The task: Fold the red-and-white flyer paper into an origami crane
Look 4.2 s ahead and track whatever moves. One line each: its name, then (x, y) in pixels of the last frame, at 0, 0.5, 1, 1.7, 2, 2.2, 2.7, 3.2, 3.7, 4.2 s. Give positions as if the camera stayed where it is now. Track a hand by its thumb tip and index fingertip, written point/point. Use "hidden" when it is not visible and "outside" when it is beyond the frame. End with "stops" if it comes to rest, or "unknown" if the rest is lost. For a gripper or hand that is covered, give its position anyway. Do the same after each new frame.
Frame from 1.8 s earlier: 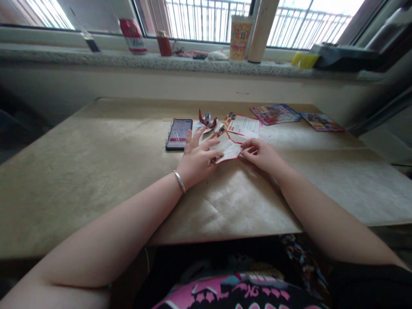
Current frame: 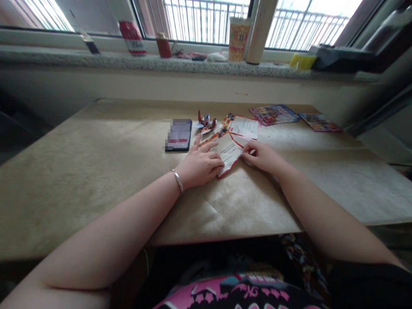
left hand: (222, 168)/(224, 169) (222, 174)/(229, 172) (223, 172)/(226, 172) (223, 169)/(226, 172) (223, 172)/(226, 172) (222, 172)/(226, 172) (225, 168)/(225, 169) (227, 170)/(223, 172) (227, 170)/(227, 172) (230, 175)/(230, 172)
right hand: (242, 155)/(244, 157) (245, 160)/(238, 159) (242, 165)/(238, 164) (238, 163)/(233, 165) (234, 159)/(233, 160) (235, 156)/(234, 155) (238, 155)/(238, 155) (233, 164)/(234, 165) (234, 158)/(235, 159) (238, 162)/(237, 164)

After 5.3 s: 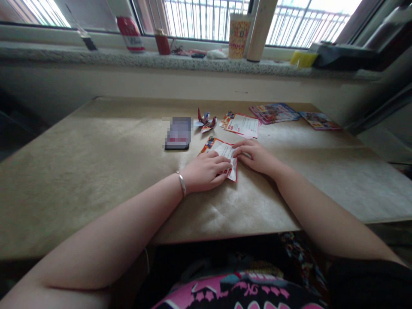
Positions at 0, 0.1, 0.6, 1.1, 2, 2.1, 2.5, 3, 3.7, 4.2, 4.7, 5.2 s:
left hand: (228, 176)/(233, 169) (228, 176)/(234, 169) (227, 179)/(232, 170) (228, 180)/(233, 169) (227, 181)/(234, 171) (227, 181)/(235, 172) (226, 180)/(233, 171) (225, 176)/(228, 165) (220, 172)/(232, 140) (222, 169)/(230, 138) (224, 174)/(232, 139) (223, 164)/(224, 132)
right hand: (237, 156)/(234, 159) (237, 156)/(234, 159) (237, 151)/(235, 147) (238, 147)/(237, 142) (235, 149)/(239, 152) (233, 150)/(238, 151) (233, 149)/(241, 155) (235, 149)/(241, 155) (231, 156)/(234, 157) (230, 159)/(232, 159) (232, 153)/(235, 156) (230, 153)/(230, 153)

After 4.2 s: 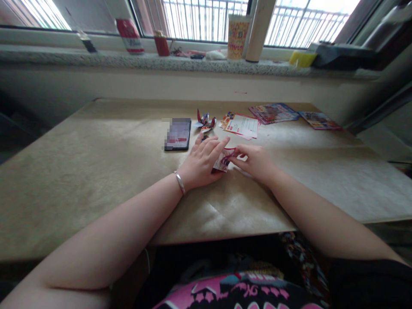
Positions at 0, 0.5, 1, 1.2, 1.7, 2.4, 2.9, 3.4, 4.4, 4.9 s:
red-and-white creased flyer paper: (223, 158) (224, 158) (221, 155) (220, 153) (221, 153) (221, 150) (221, 148) (220, 145) (223, 141) (224, 140)
left hand: (222, 170)/(229, 139) (223, 174)/(231, 140) (222, 165)/(223, 132) (223, 162)/(222, 134) (224, 165)/(222, 132) (220, 159)/(221, 138) (223, 154)/(222, 149) (225, 153)/(222, 152) (223, 150)/(223, 148) (220, 150)/(220, 149)
right hand: (230, 159)/(231, 160) (231, 153)/(234, 157) (230, 153)/(230, 153) (227, 156)/(227, 151) (224, 160)/(224, 154) (228, 156)/(226, 150) (228, 156)/(227, 154) (229, 154)/(230, 154) (232, 154)/(232, 154) (235, 151)/(234, 151)

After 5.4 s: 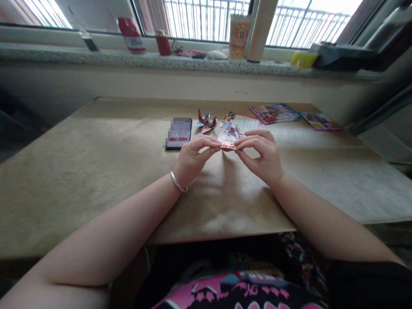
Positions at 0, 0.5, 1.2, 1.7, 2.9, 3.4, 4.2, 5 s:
left hand: (222, 150)/(220, 148) (226, 153)/(224, 151) (229, 157)/(225, 156) (226, 155)/(225, 156) (228, 155)/(224, 156) (227, 155)/(224, 156) (226, 154)/(224, 156) (225, 153)/(222, 153)

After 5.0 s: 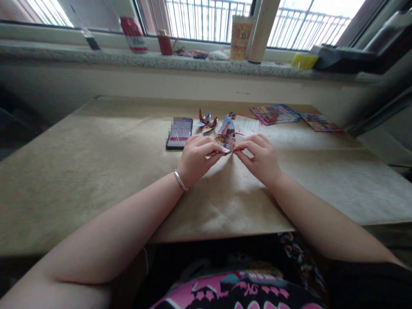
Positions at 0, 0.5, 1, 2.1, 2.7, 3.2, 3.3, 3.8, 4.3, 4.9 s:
red-and-white creased flyer paper: (226, 138) (228, 139) (228, 137) (228, 142) (226, 147) stops
left hand: (226, 153)/(223, 153) (225, 153)/(221, 154) (213, 148)/(217, 137) (214, 150)/(221, 136) (224, 173)/(226, 163) (227, 169)/(226, 167) (226, 169)/(225, 167) (223, 173)/(230, 168) stops
right hand: (235, 151)/(235, 152) (235, 151)/(235, 152) (242, 148)/(240, 152) (239, 145)/(247, 139) (244, 154)/(243, 153) (238, 161)/(236, 158) (237, 161)/(236, 159) (236, 154)/(234, 154) (238, 149)/(241, 143) (239, 145)/(245, 153)

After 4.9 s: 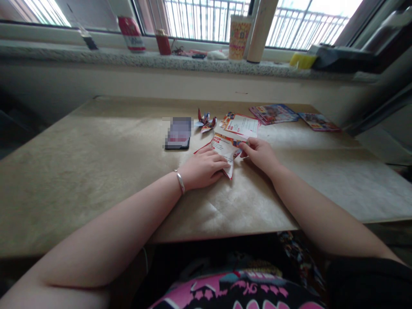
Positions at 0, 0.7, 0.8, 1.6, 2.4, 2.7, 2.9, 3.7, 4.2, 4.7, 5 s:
left hand: (224, 173)/(230, 169) (226, 175)/(230, 169) (226, 175)/(229, 168) (224, 172)/(229, 168) (224, 171)/(224, 168) (228, 175)/(232, 149) (228, 179)/(232, 140) (222, 168)/(227, 131) (220, 159)/(221, 126) (221, 157)/(220, 141) (226, 156)/(223, 146)
right hand: (238, 145)/(244, 152) (233, 152)/(236, 150) (233, 152)/(236, 151) (233, 154)/(234, 152) (233, 154)/(238, 157) (232, 155)/(234, 155) (231, 157)/(232, 156) (233, 153)/(232, 154) (235, 154)/(228, 151) (231, 155)/(229, 150) (231, 154)/(230, 152)

